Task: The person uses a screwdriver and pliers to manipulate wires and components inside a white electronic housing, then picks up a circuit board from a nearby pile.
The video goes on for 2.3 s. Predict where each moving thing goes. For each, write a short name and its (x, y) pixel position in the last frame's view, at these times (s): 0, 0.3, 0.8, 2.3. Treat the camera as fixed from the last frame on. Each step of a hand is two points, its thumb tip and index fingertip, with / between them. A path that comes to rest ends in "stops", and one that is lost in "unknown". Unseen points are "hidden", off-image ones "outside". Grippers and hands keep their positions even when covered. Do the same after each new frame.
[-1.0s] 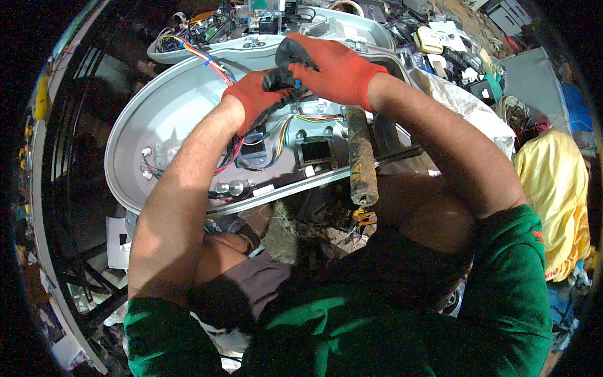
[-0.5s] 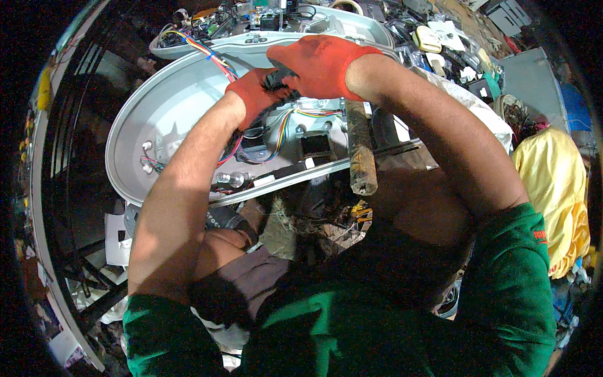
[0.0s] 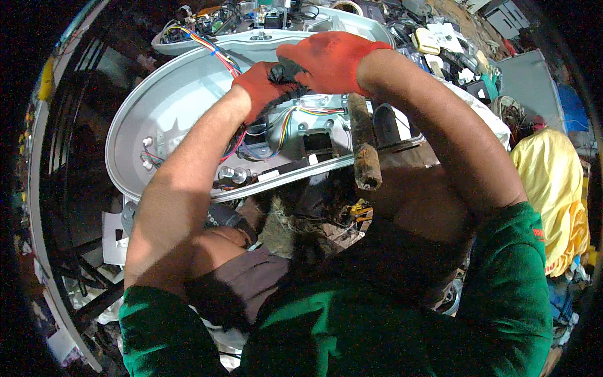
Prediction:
left hand: (298, 89)/(296, 80) (303, 92)/(300, 78) (299, 92)/(292, 77) (283, 106)/(290, 91)
right hand: (297, 82)/(293, 60) (301, 77)/(297, 53) (300, 88)/(286, 63) (325, 79)/(286, 71)

